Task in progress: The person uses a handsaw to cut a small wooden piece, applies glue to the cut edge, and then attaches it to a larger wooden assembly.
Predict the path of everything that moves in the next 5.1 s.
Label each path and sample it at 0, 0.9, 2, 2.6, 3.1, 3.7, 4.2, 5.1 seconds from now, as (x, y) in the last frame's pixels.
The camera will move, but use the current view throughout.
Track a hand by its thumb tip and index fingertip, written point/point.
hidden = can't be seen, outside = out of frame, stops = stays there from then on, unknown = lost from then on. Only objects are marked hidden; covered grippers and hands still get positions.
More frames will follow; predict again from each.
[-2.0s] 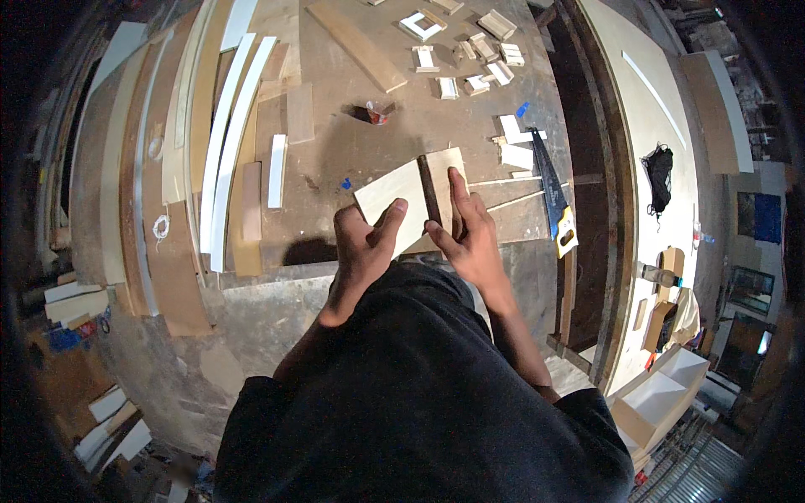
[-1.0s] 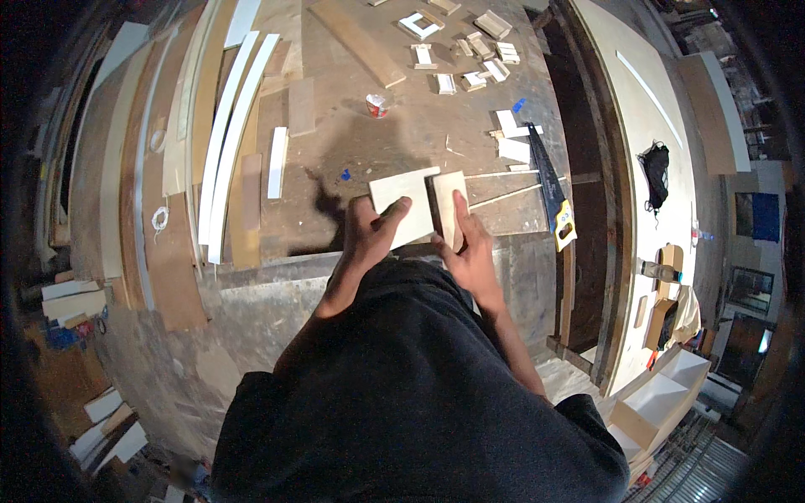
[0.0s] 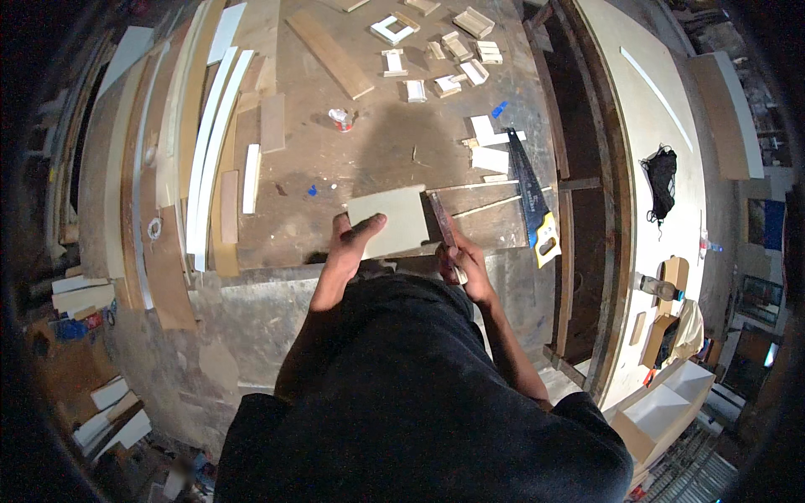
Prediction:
pale plywood panel: (389, 221) (358, 167) stops
wooden sanding block: (444, 231) (519, 153) (559, 154) (543, 150) (549, 160) (543, 166) (521, 149) (392, 179)
small white-topped wooden box: (482, 127) (482, 127) (471, 123) (433, 128) (442, 121) (442, 121) (422, 150) (335, 167)
short white wood strip: (496, 140) (496, 140) (496, 140) (496, 140) (493, 138) (462, 128) stops
left hand: (381, 217)/(382, 211) (348, 164)/(345, 168) (455, 134)/(462, 118) (418, 155)/(412, 132) (480, 153)/(475, 137) (435, 143)/(425, 116) (423, 174)/(413, 153) (358, 182)/(340, 170)
right hand: (449, 246)/(442, 215) (485, 206)/(486, 180) (515, 217)/(521, 204) (508, 206)/(516, 189) (513, 215)/(520, 200) (514, 212)/(524, 201) (502, 198)/(496, 187) (417, 223)/(423, 201)

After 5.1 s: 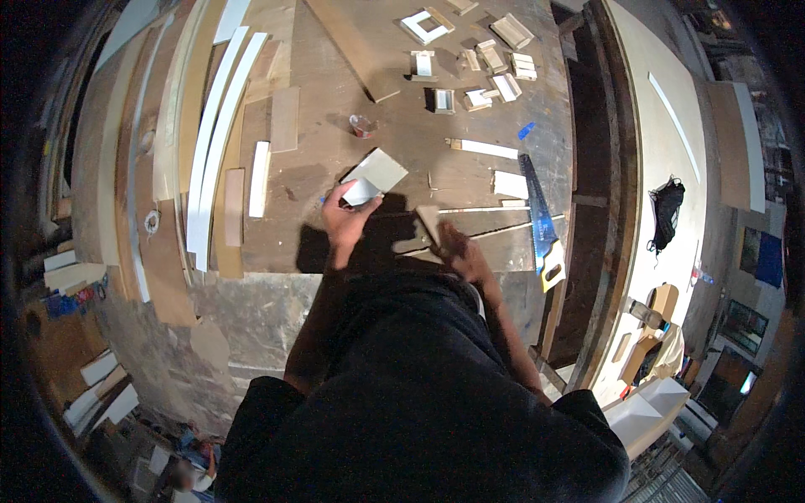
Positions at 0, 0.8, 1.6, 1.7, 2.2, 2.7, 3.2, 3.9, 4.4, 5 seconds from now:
pale plywood panel: (376, 174) (369, 177) (385, 195) (389, 197) (387, 197) (388, 194) (392, 191) (396, 195) stops
wooden sanding block: (430, 234) (454, 167) stops
small white-topped wooden box: (360, 192) (318, 208) (328, 202) (331, 201) (339, 203) (344, 201) (347, 197) (353, 202) stops
left hand: (378, 199)/(359, 183) (338, 214)/(320, 195) (353, 213)/(331, 176) (355, 213)/(332, 176) (362, 217)/(344, 184) (365, 216)/(350, 184) (366, 213)/(351, 178) (376, 218)/(361, 187) stops
right hand: (435, 248)/(441, 223) (388, 181)/(415, 153) (399, 194)/(410, 176) (402, 195)/(415, 175) (403, 196)/(418, 177) (405, 194)/(415, 181) (410, 189)/(413, 183) (417, 184)/(419, 180) stops

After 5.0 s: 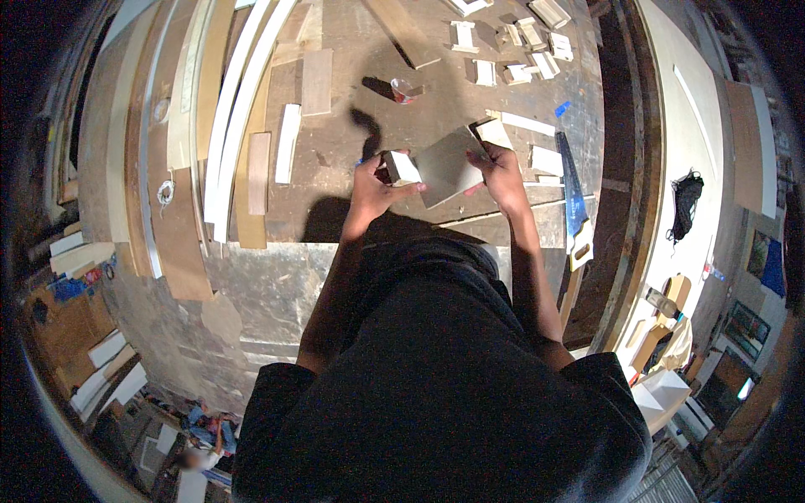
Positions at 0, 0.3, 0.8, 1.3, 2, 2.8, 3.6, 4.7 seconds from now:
pale plywood panel: (450, 166) (448, 167) (452, 170) (467, 170) (467, 178) (460, 222) (534, 227) (579, 204)
small white-topped wooden box: (401, 167) (401, 170) (404, 172) (359, 157) stops
yellow-handled handsaw: (575, 201) (575, 201) (575, 201) (575, 201) (575, 201) (575, 201) (559, 198) (642, 222)
thin wooden stick: (540, 184) (540, 184) (540, 184) (540, 184) (540, 184) (456, 161) (472, 160) (472, 160)
thin wooden stick: (488, 215) (488, 215) (488, 215) (488, 215) (488, 215) (471, 174) (477, 168) (477, 168)
left hand: (422, 188)/(406, 155) (422, 192)/(407, 160) (423, 192)/(408, 162) (375, 165)/(356, 152) (426, 165)/(425, 164) (434, 205)/(437, 208) (522, 204)/(516, 203) (586, 187)/(584, 186)
right hand: (469, 151)/(464, 154) (467, 153)/(462, 158) (470, 157)/(463, 154) (495, 165)/(485, 160) (506, 191)/(494, 182) (490, 175)/(489, 166) (578, 241)/(580, 246) (630, 229)/(627, 229)

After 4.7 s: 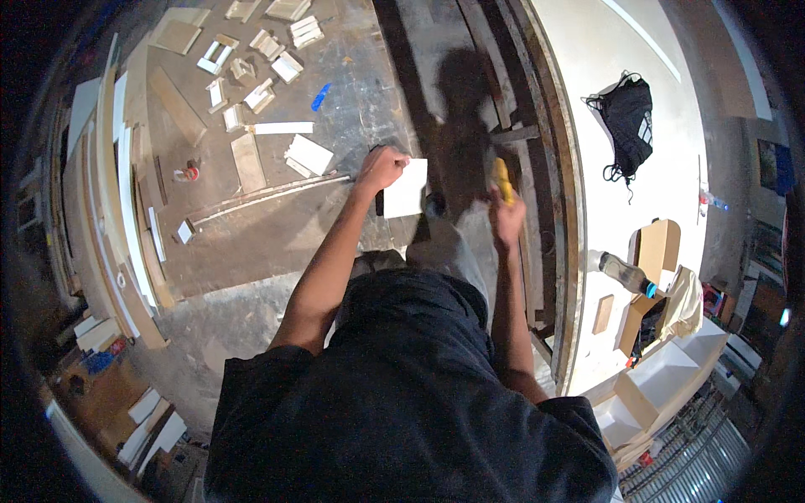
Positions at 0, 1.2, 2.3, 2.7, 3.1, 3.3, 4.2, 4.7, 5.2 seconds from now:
pale plywood panel: (404, 187) (412, 185) (418, 192) stops
yellow-handled handsaw: (502, 179) (443, 158) (439, 172) (430, 172) (430, 162) (439, 165) (432, 169) (437, 175) (437, 167)
left hand: (404, 164)/(405, 164) (401, 156)/(399, 147) (404, 172)/(399, 151) (403, 175)/(397, 156) (402, 178)/(398, 161) (401, 180)/(398, 163) (401, 187)/(394, 168) (402, 181)/(399, 164) (404, 181)/(400, 165)
right hand: (493, 194)/(490, 194) (429, 175)/(440, 177) (446, 206)/(448, 217) (433, 208)/(441, 221) (434, 198)/(435, 207) (447, 203)/(447, 211) (437, 213)/(438, 217) (448, 217)/(446, 217) (444, 206)/(444, 212)

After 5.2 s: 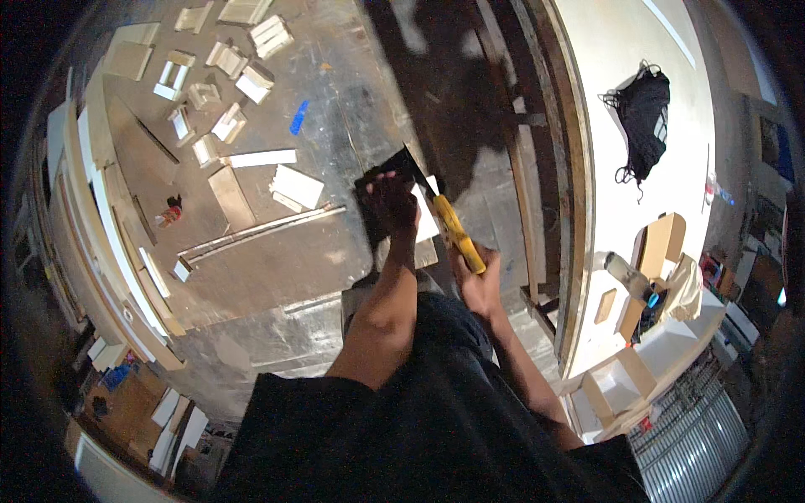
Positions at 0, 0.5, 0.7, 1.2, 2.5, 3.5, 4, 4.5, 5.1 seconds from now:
yellow-handled handsaw: (444, 211) (437, 209) (449, 223) (451, 226) (443, 218) (460, 262) (449, 251) (441, 246) (450, 289)
right hand: (452, 251)/(452, 255) (451, 249)/(451, 255) (453, 257)/(452, 264) (458, 269)/(458, 274) (450, 256)/(451, 258) (459, 297)/(458, 296) (449, 287)/(452, 293) (438, 287)/(442, 287) (443, 331)/(447, 329)

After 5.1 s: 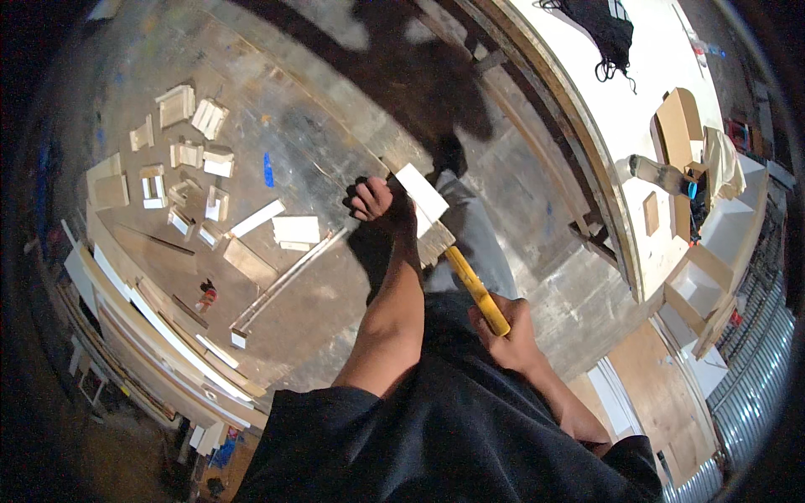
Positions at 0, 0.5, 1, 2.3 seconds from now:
yellow-handled handsaw: (460, 268) (446, 241) (441, 230) (470, 277)
right hand: (467, 312)/(472, 308) (456, 280)/(462, 284) (453, 272)/(457, 271) (484, 327)/(486, 323)

